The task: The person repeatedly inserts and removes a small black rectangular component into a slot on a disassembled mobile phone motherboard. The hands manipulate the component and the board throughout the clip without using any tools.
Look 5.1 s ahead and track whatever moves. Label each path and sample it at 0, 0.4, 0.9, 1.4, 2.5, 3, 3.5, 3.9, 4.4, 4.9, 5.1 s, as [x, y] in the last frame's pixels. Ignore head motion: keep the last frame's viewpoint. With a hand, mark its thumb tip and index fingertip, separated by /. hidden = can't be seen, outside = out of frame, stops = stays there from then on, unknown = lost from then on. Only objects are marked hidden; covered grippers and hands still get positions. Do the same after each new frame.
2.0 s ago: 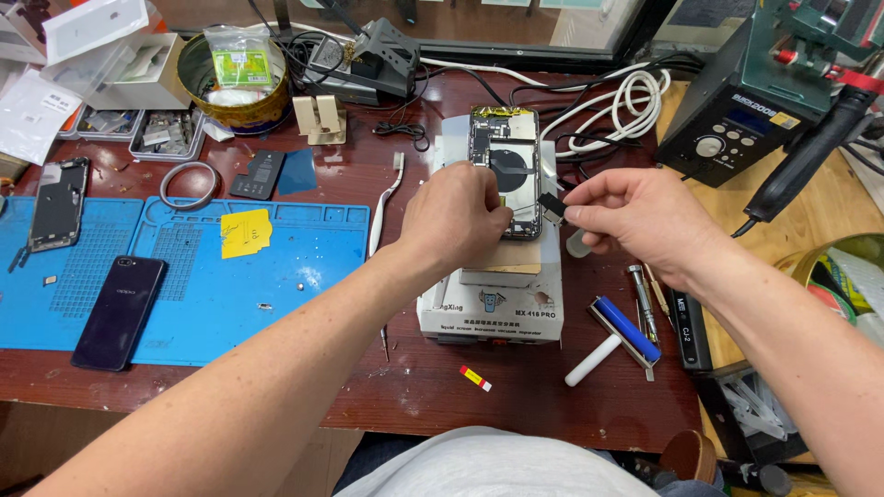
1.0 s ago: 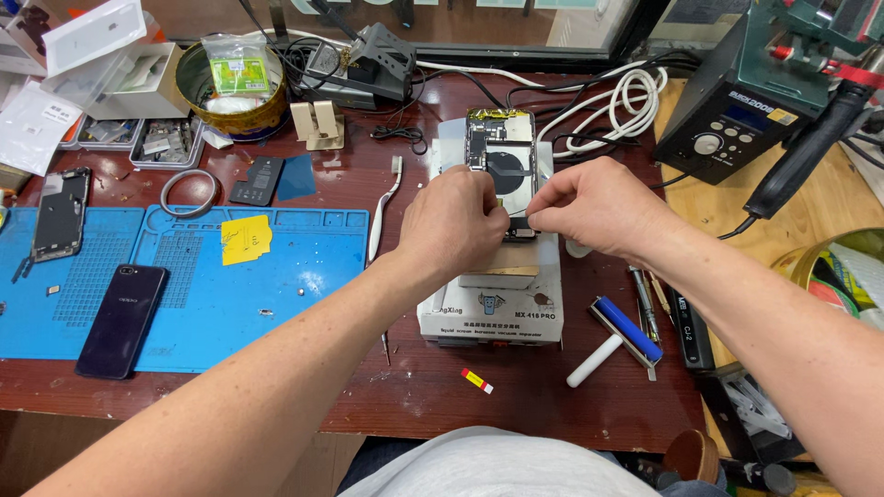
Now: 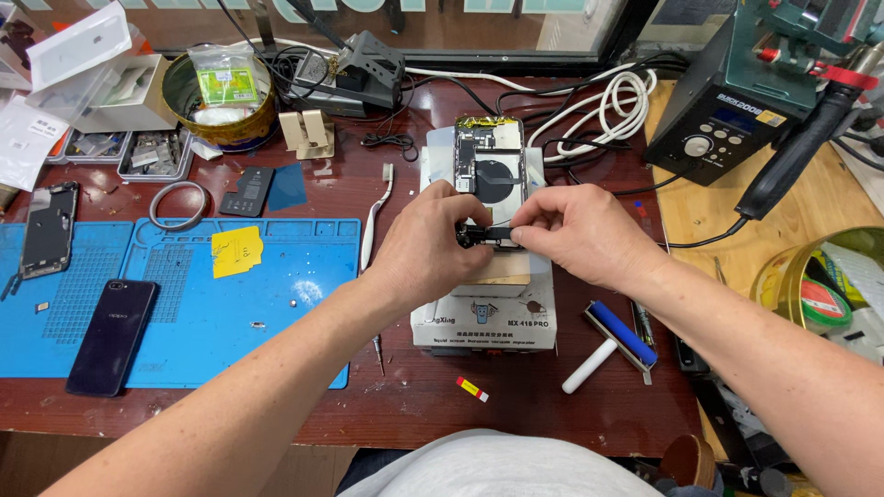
left hand: [483, 253]/[481, 227] [486, 253]/[499, 238] [492, 257]/[503, 239] [490, 262]/[505, 249] [477, 261]/[497, 241] [481, 256]/[487, 231] [483, 255]/[485, 231] [487, 236]/[488, 235] [499, 251]/[483, 233] [499, 251]/[493, 232] [499, 254]/[491, 236]
right hand: [516, 236]/[519, 234] [516, 234]/[517, 230] [517, 239]/[517, 236] [518, 247]/[516, 241] [516, 265]/[515, 236] [518, 262]/[521, 232] [517, 248]/[519, 233] [517, 245]/[519, 228] [513, 251]/[514, 239] stops

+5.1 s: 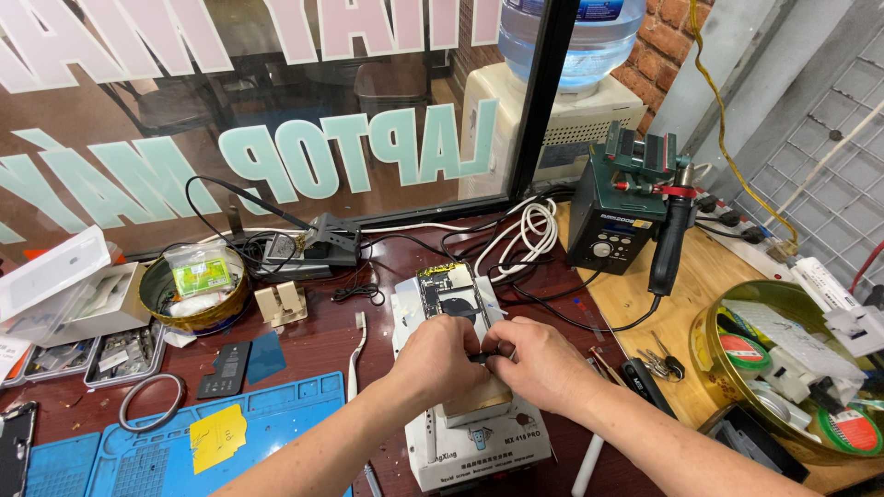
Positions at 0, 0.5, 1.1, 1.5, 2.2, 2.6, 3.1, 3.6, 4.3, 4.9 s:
left hand: [482, 370]/[470, 355] [472, 361]/[471, 353] [464, 359]/[468, 350] [462, 360]/[471, 352] [464, 365]/[471, 355] [468, 363]/[473, 353] [455, 356]/[470, 333] [477, 360]/[470, 344] [460, 348]/[449, 339] [450, 331]/[448, 324]
right hand: [492, 365]/[490, 351] [492, 364]/[489, 348] [493, 365]/[486, 348] [495, 366]/[484, 345] [492, 358]/[489, 331] [494, 350]/[490, 320] [492, 346]/[497, 337] [500, 354]/[489, 343] stops

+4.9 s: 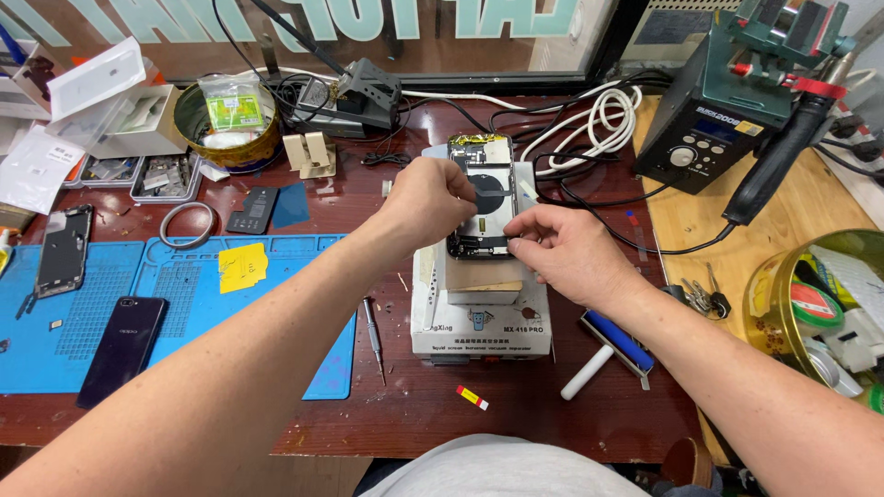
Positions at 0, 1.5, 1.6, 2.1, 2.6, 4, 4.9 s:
left hand: [469, 212]/[468, 205] [474, 244]/[481, 239] [472, 243]/[481, 238] [479, 248]/[483, 237] [487, 254]/[486, 244] [494, 260]/[486, 246] [492, 259]/[484, 246]

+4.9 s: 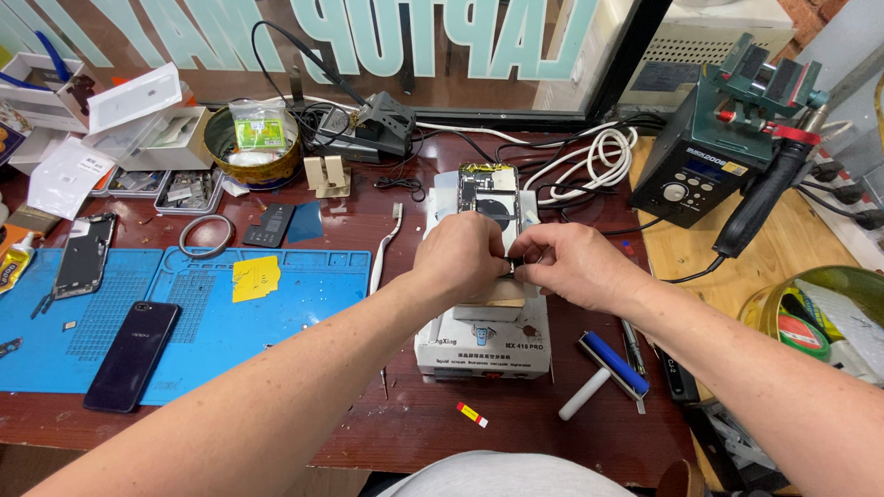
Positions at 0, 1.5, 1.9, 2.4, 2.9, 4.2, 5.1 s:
small black rectangular phone component: [514, 262] [506, 264] [507, 263] [508, 265] [504, 264] [504, 266] [496, 268]
left hand: [501, 271]/[493, 259] [495, 268]/[498, 256] [495, 272]/[496, 258] [492, 272]/[497, 259] [490, 265]/[494, 256] [496, 279]/[486, 264] [482, 253]/[492, 246]

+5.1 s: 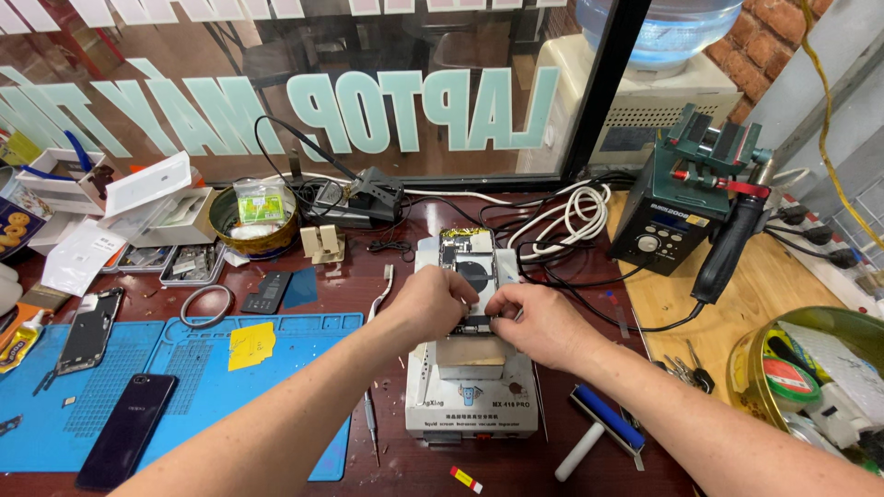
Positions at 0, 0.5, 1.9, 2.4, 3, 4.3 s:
left hand: [463, 308]/[473, 301] [442, 316]/[452, 304] [479, 327]/[476, 318] stops

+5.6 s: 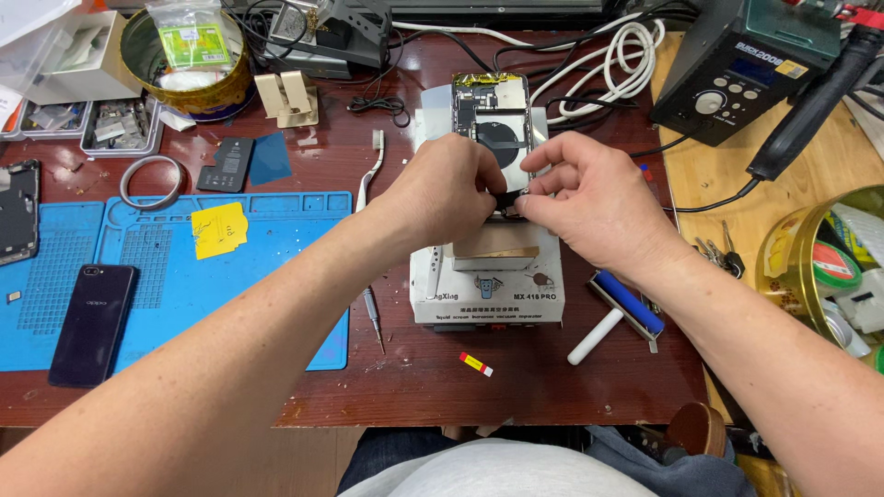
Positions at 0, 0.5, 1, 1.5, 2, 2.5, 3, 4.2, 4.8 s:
small black rectangular phone component: [508, 200] [511, 198] [534, 188] [566, 161] [514, 193] [533, 185] [510, 191] stops
left hand: [481, 199]/[497, 191] [478, 194]/[498, 193] [495, 198]/[493, 193] [493, 184]/[493, 180] [487, 183]/[492, 167] [488, 183]/[493, 169] [473, 164]/[476, 152] [466, 228]/[476, 201] [476, 242]/[488, 214]
right hand: [524, 205]/[528, 173] [522, 190]/[525, 162] [551, 177]/[535, 160] [588, 169]/[578, 153] [532, 200]/[530, 191] [553, 188]/[548, 182] [526, 187]/[526, 184] [521, 194]/[522, 184] [520, 185]/[518, 180]

